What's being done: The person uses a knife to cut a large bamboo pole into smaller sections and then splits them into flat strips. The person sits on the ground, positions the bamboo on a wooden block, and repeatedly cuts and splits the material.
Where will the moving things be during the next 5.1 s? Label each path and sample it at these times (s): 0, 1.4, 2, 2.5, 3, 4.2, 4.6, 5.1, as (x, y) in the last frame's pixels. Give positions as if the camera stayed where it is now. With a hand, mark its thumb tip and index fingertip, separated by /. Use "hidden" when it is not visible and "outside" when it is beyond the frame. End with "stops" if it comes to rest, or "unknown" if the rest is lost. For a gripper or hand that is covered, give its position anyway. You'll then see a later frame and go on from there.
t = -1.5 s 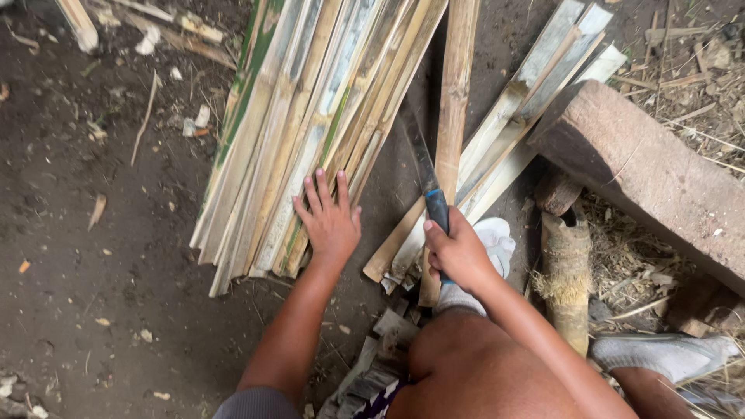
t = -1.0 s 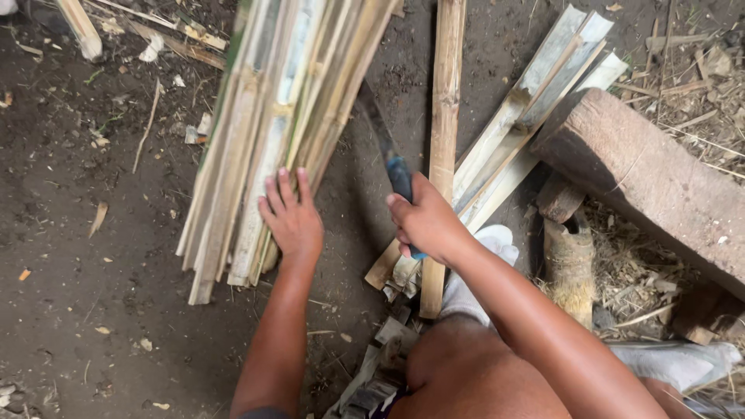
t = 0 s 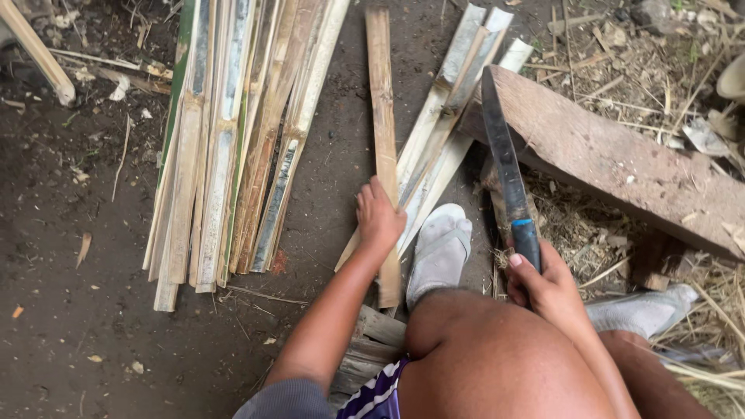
long knife with blue-black handle: (513, 196) outside (603, 394) outside outside outside outside outside
single tan bamboo strip: (384, 157) (444, 125) stops
left hand: (401, 210)/(372, 176) outside outside outside (600, 195)/(586, 195) (582, 282)/(601, 217) (614, 285)/(629, 211) (693, 303)/(721, 230)
right hand: (510, 257)/(508, 244) outside (611, 398)/(629, 395) outside outside outside outside outside

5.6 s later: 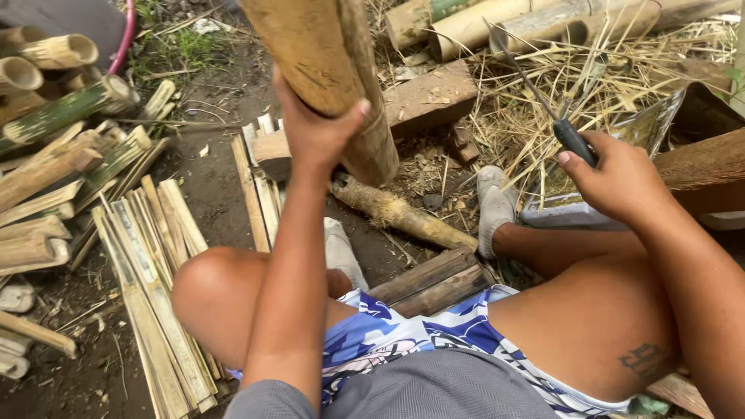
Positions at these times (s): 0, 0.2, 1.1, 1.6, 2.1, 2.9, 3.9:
long knife with blue-black handle: (547, 107) (515, 138) (421, 157) (365, 116) (329, 91) (358, 105) (420, 151)
large tan bamboo pole section: (332, 70) (299, 55) (235, 48) (217, 46) (212, 47) (209, 55) (217, 37)
left hand: (367, 104)/(286, 55) (326, 74)/(233, 32) (275, 59)/(191, 52) (265, 67)/(155, 67) (270, 75)/(171, 71) (267, 85)/(177, 78) (266, 41)/(157, 45)
right hand: (562, 155)/(574, 141) (523, 176)/(535, 167) (436, 212)/(445, 192) (365, 164)/(379, 159) (343, 133)/(354, 119) (361, 129)/(375, 127) (422, 190)/(434, 190)

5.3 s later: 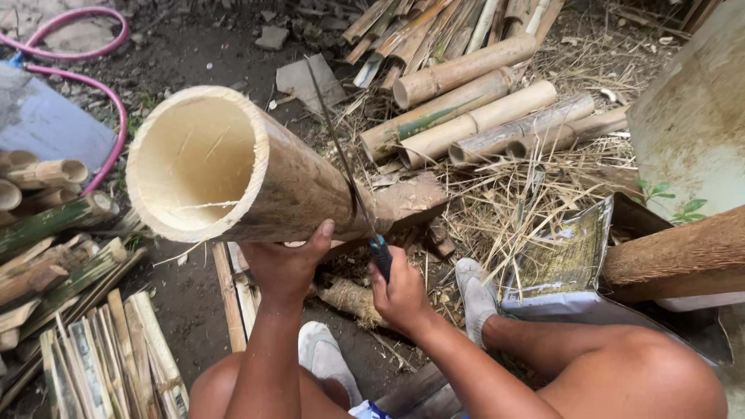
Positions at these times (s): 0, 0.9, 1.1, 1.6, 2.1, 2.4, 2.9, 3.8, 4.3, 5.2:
long knife with blue-black handle: (362, 209) (404, 235) (389, 226) (366, 204) (387, 210) (398, 203) (390, 219) (370, 213) (373, 217) (398, 218)
large tan bamboo pole section: (285, 186) (218, 151) (262, 151) (287, 175) (304, 178) (289, 189) (298, 185) (293, 189) (291, 180) (326, 194)
left hand: (330, 224)/(272, 194) (258, 163)/(150, 178) (299, 199)/(218, 162) (334, 218)/(277, 182) (340, 216)/(240, 168) (337, 224)/(240, 159) (319, 218)/(252, 157) (334, 208)/(243, 184) (333, 222)/(285, 186) (357, 251)/(336, 199)
right hand: (376, 254)/(382, 247) (406, 284)/(418, 280) (393, 270)/(399, 271) (372, 262)/(379, 260) (381, 242)/(393, 249) (382, 246)/(389, 243) (389, 254)/(399, 262) (371, 254)/(381, 252) (374, 259)/(384, 253) (391, 250)/(401, 254)

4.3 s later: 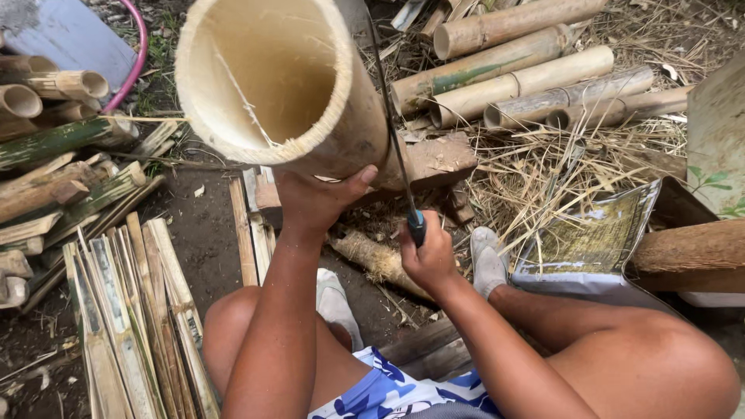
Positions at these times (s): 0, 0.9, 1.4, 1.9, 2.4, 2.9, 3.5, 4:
long knife with blue-black handle: (404, 177) (429, 182) (428, 206) (413, 188) (399, 171) (400, 167) (410, 206) (407, 184)
large tan bamboo pole section: (332, 122) (370, 140) (357, 117) (326, 109) (327, 125) (326, 126) (328, 126) (318, 126)
left hand: (371, 172)/(323, 127) (395, 205)/(378, 148) (367, 188)/(345, 125) (351, 153)/(303, 96) (355, 180)/(326, 136) (366, 178)/(329, 136) (350, 182)/(312, 126) (354, 178)/(285, 125)
right hand: (400, 220)/(410, 216) (417, 213)/(426, 220) (425, 242)/(433, 242) (412, 242)/(422, 231) (398, 216)/(406, 214) (394, 213)/(402, 218) (404, 233)/(415, 234) (398, 219)/(408, 225)

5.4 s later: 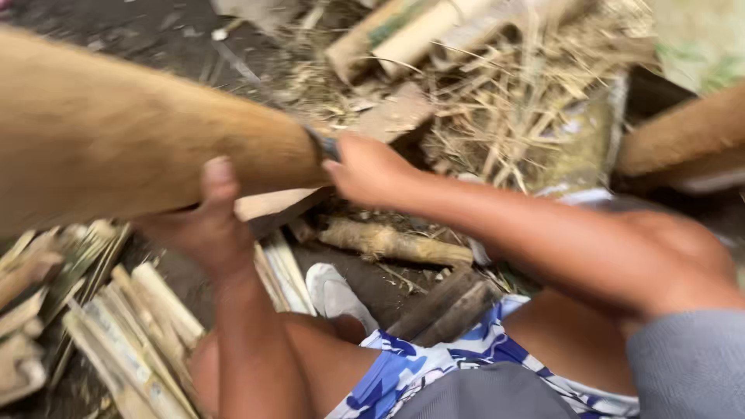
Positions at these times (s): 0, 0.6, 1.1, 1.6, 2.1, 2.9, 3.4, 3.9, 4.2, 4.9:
long knife with blue-black handle: (320, 142) (344, 175) (382, 182) (489, 299) (491, 321) (515, 249) (381, 181) (334, 166) (328, 157) (317, 155)
large tan bamboo pole section: (163, 140) (156, 155) (154, 184) (155, 170) (155, 176) (154, 170) (166, 161) (180, 162) (195, 151) (174, 159)
left hand: (209, 158)/(99, 168) (233, 175)/(131, 194) (199, 181)/(118, 199) (216, 187)/(110, 211) (209, 189)/(109, 214) (207, 185)/(109, 213) (214, 188)/(112, 184) (239, 199)/(161, 171) (253, 194)/(179, 165) (247, 187)/(190, 169)
right hand: (317, 166)/(335, 159) (338, 193)/(348, 189) (384, 202)/(396, 202) (409, 246)/(414, 241) (419, 266)/(428, 260) (434, 236)/(436, 226) (383, 207)/(394, 198) (334, 198)/(351, 197) (339, 198)/(353, 196) (333, 195)/(349, 196)

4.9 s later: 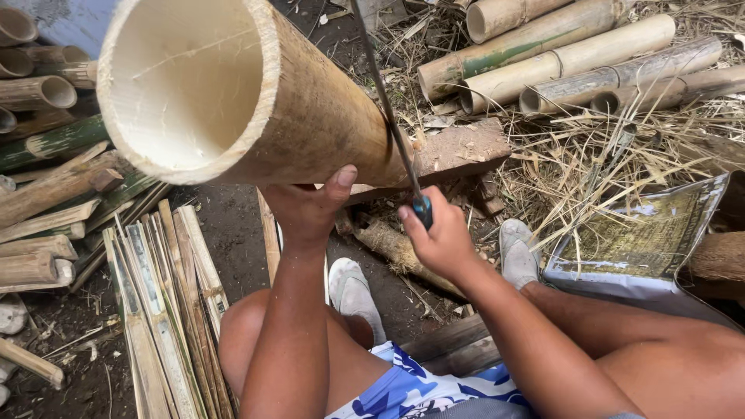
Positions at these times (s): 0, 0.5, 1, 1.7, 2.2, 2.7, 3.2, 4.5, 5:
long knife with blue-black handle: (405, 161) (421, 181) (418, 185) (457, 208) (454, 204) (454, 201) (446, 200) (446, 173) (442, 178)
large tan bamboo pole section: (297, 122) (285, 109) (313, 116) (342, 121) (364, 125) (370, 130) (362, 107) (364, 101) (342, 96)
left hand: (351, 170)/(304, 136) (339, 177)/(279, 126) (360, 170)/(272, 135) unknown
right hand: (407, 203)/(419, 209) (407, 217)/(414, 225) (409, 216)/(418, 222) (451, 249)/(461, 246) (445, 238)/(453, 244) (442, 243)/(452, 244) (436, 231)/(446, 236) (424, 215)/(436, 220) (429, 209)/(440, 217)

